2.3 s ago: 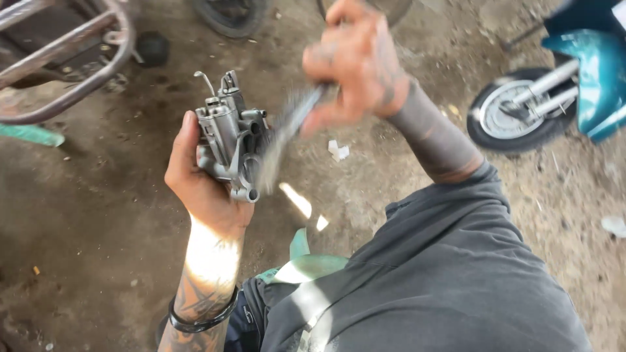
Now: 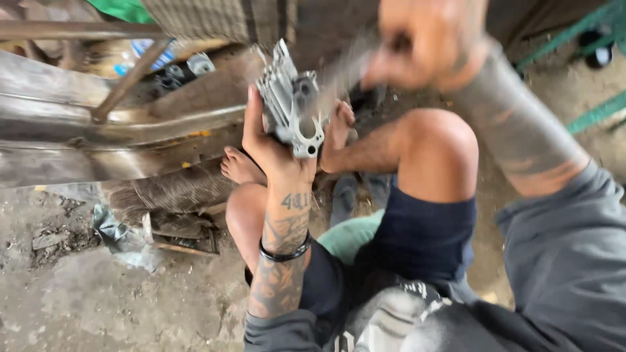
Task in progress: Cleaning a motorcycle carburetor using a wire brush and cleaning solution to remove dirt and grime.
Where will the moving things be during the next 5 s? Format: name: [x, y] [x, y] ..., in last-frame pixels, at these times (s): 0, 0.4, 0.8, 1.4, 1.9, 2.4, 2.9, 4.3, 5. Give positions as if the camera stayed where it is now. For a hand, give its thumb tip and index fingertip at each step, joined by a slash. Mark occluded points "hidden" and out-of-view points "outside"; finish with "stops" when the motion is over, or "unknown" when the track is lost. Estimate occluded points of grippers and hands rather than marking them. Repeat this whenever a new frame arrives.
silver metal carburetor: [291, 103] [242, 136] [240, 146] [226, 160] [236, 153] [235, 152] [239, 151] [250, 159] [252, 169]
wire brush with red handle: hidden [279, 118] [282, 75] [293, 162] [301, 180] [299, 166] [298, 117] [314, 121] [326, 96]
left hand: [254, 91]/[298, 82] [206, 130]/[221, 111] [202, 141]/[224, 126] [176, 160]/[205, 141] [183, 157]/[216, 133] [184, 158]/[215, 133] [186, 156]/[215, 129] [210, 158]/[226, 134] [252, 173]/[255, 161]

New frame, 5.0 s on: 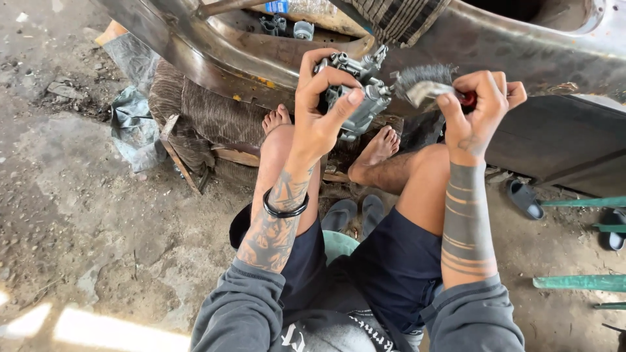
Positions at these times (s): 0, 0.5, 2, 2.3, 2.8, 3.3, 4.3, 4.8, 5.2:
silver metal carburetor: [354, 93] [353, 91] [358, 97] [361, 100] [362, 103] [360, 102] [329, 85] [323, 81] [330, 86]
wire brush with red handle: [432, 86] [439, 89] [430, 91] [434, 97] [434, 97] [437, 96] [397, 109] [386, 98] [388, 109]
left hand: [358, 92]/[356, 91] [352, 91]/[351, 91] [345, 95]/[353, 93] [349, 95]/[357, 95] [347, 97]/[357, 96] [345, 95]/[354, 94] [313, 81]/[321, 87] [306, 66]/[310, 76] [313, 73]/[320, 82]
right hand: [438, 102]/[451, 100] [440, 103]/[459, 100] [437, 107]/[448, 98] [438, 110]/[456, 102] [439, 109]/[452, 99] [444, 110]/[451, 99] [406, 112]/[411, 109] [392, 113]/[412, 106] [403, 114]/[419, 105]

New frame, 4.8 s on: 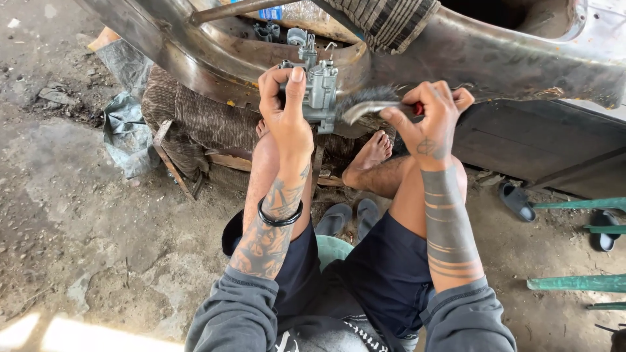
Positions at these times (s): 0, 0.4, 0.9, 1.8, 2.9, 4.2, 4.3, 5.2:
silver metal carburetor: [315, 88] [322, 93] [328, 103] [326, 98] [341, 103] stops
wire brush with red handle: [378, 105] [379, 115] [394, 93] [380, 133] [394, 87] [388, 89] [386, 108] [387, 108]
left hand: [297, 74]/[302, 84] [305, 80]/[311, 89] [303, 91]/[321, 91] [295, 72]/[317, 81] [316, 73]/[331, 81] [322, 73]/[339, 82] [322, 72]/[340, 82] [322, 77]/[333, 84]
right hand: [384, 119]/[403, 112] [394, 120]/[410, 111] [405, 104]/[414, 112] [390, 117]/[405, 121] [402, 97]/[417, 114] [395, 98]/[413, 108] [394, 108]/[414, 113] [400, 117]/[417, 114]

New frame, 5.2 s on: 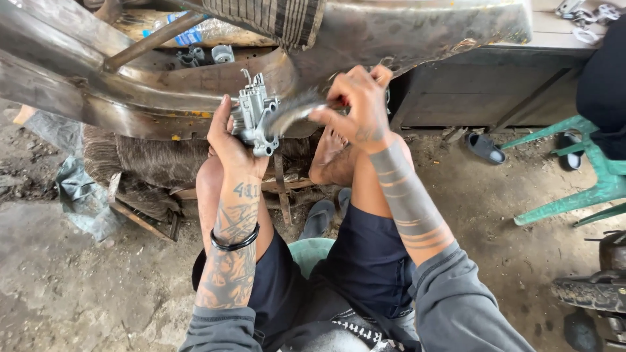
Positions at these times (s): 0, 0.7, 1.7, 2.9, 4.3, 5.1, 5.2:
silver metal carburetor: [255, 116] [328, 111] outside [333, 77] [222, 71] [233, 77] [233, 78]
wire brush with red handle: [301, 110] [368, 115] outside [402, 40] [270, 86] [276, 69] [285, 61]
left hand: [229, 99]/[243, 102] [309, 89]/[323, 96] outside [321, 47]/[345, 68] [193, 48]/[207, 58] [204, 48]/[222, 57] [203, 52]/[222, 60]
right hand: [313, 117]/[336, 107] [380, 123]/[408, 111] outside [400, 58]/[433, 59] [279, 79]/[304, 68] [285, 76]/[311, 66] [291, 71]/[317, 62]

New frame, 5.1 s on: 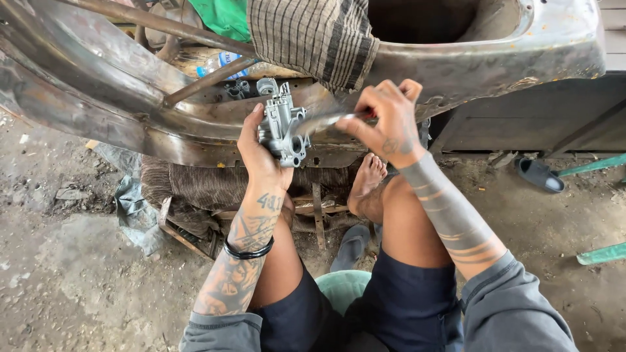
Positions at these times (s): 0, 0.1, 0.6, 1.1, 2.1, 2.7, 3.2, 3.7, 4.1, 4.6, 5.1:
wire brush with red handle: [325, 118] [334, 110] [321, 136] [329, 115] [327, 120] [319, 145] [324, 129] [325, 128] [326, 127] [315, 139] [326, 115]
right hand: [334, 126]/[359, 114] [340, 121]/[366, 110] [330, 135]/[353, 119] [334, 122]/[358, 114] [334, 124]/[359, 118] [328, 144]/[354, 130] [334, 132]/[360, 123] [335, 130]/[360, 123] [337, 128]/[364, 124] [327, 135]/[353, 130] [336, 121]/[361, 120]

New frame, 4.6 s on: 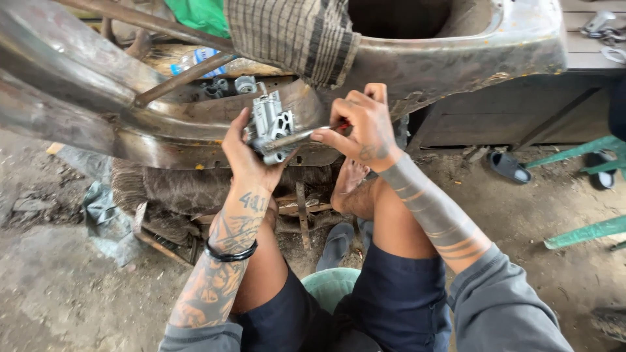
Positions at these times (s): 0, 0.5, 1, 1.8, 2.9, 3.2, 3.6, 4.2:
wire brush with red handle: [301, 136] [312, 111] [317, 114] [313, 125] [318, 115] [317, 114] [318, 115] [309, 135]
right hand: [314, 131]/[339, 126] [322, 117]/[347, 116] [326, 116]/[351, 116] [323, 125]/[348, 122] [325, 118]/[351, 117] [325, 117]/[350, 115] [327, 118]/[353, 117] [322, 129]/[345, 125]

